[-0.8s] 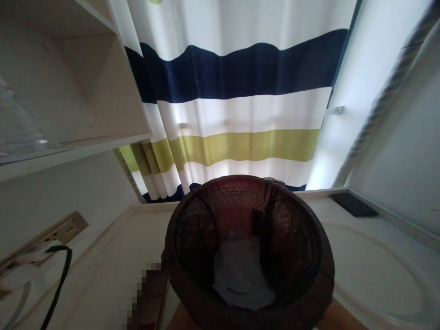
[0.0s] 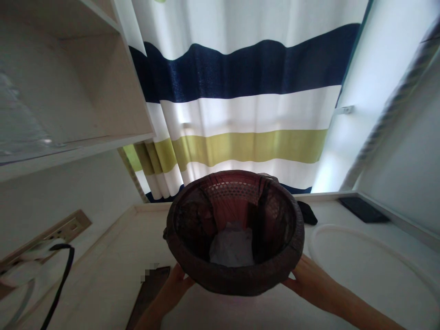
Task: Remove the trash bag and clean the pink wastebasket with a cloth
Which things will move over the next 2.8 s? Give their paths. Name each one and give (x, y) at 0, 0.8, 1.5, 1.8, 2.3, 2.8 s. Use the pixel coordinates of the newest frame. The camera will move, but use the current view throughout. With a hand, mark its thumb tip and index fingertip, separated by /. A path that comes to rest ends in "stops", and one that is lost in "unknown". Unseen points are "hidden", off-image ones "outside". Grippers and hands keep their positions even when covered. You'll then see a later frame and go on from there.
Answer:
black trash bag: (235, 234) (235, 227) (235, 227) (234, 226) (237, 225) (244, 224)
left hand: (200, 273)/(202, 252) (179, 222)/(184, 220) (172, 202)/(178, 202) (165, 205)/(168, 202) (143, 205)/(144, 205) (196, 210)/(195, 205)
right hand: (278, 276)/(271, 255) (311, 213)/(296, 214) (297, 207)/(288, 211) (298, 210)/(293, 216) (316, 205)/(313, 206) (288, 196)/(285, 193)

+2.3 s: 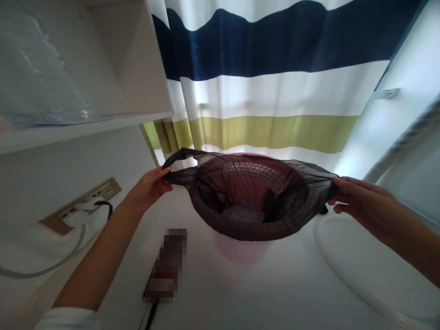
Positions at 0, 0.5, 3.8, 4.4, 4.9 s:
black trash bag: (251, 197) (256, 198) (252, 300) (265, 283) (263, 275)
left hand: (171, 171)/(171, 171) (218, 177)/(217, 174) unknown
right hand: (334, 184)/(330, 187) (306, 173)/(303, 171) (330, 211)/(315, 207) (294, 275)/(273, 255) (312, 214)/(298, 206)

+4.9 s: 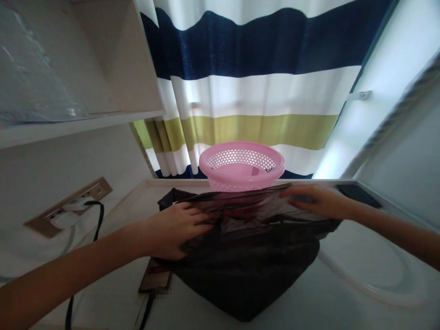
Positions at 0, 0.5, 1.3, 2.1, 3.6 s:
pink wastebasket: (241, 172) (236, 172) (245, 135) (255, 163) (256, 180)
black trash bag: (247, 249) (239, 269) stops
left hand: (196, 249)/(218, 230) (205, 165)/(201, 155) (187, 151)/(183, 138) (196, 185)/(191, 163) (203, 220)/(203, 206)
right hand: (293, 201)/(282, 195) (270, 165)/(272, 171) (298, 173)/(297, 154) (296, 202)/(297, 194) (310, 232)/(314, 228)

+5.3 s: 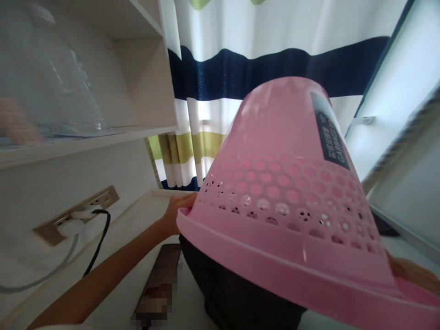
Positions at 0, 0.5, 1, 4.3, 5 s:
pink wastebasket: hidden (291, 167) (285, 197) (269, 184) (269, 184)
black trash bag: (244, 293) (244, 293) (244, 293) (278, 270) (270, 278)

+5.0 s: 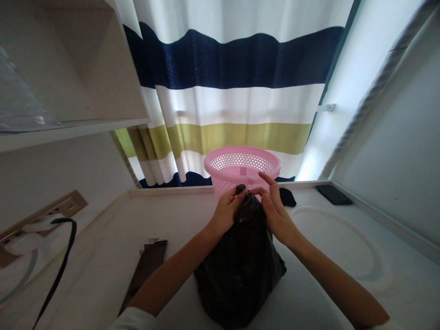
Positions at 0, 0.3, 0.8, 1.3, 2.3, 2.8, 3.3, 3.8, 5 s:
black trash bag: (239, 258) (237, 261) (237, 265) (230, 260) (231, 258) (236, 267) (235, 267) (235, 274) (235, 277)
left hand: (249, 193)/(252, 194) (253, 199)/(252, 203) (240, 220)/(243, 220) (240, 209)/(238, 209) (215, 195)/(221, 206) (220, 202)/(220, 209) (208, 203)/(213, 205) (219, 300)/(220, 237) (231, 287)/(227, 234)
right hand: (263, 197)/(259, 174) (260, 202)/(254, 198) (245, 201)/(241, 201) (249, 228)/(244, 220) (281, 281)/(284, 287) unknown

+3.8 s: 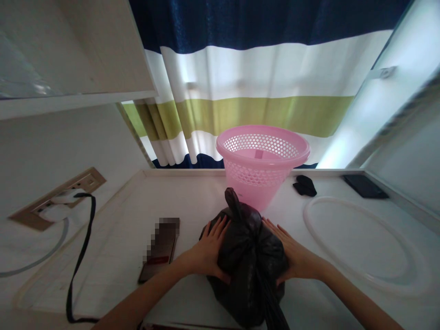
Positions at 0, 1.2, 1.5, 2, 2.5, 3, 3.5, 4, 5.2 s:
black trash bag: (246, 261) (247, 264) (246, 261) (244, 258) (246, 259) (244, 250) (244, 252) (245, 253) (244, 249)
left hand: (230, 284)/(232, 223) (242, 274)/(239, 221) (249, 265)/(246, 229) (245, 259)/(247, 232) (243, 286)/(245, 227) (245, 261)/(249, 232) (247, 261)/(251, 235) (239, 219)/(241, 216) (231, 192)/(234, 194)
right hand: (277, 283)/(264, 226) (266, 278)/(257, 219) (256, 274)/(246, 228) (254, 271)/(242, 232) (261, 279)/(250, 221) (252, 264)/(244, 225) (252, 268)/(243, 227) (261, 291)/(246, 266) (295, 310)/(281, 309)

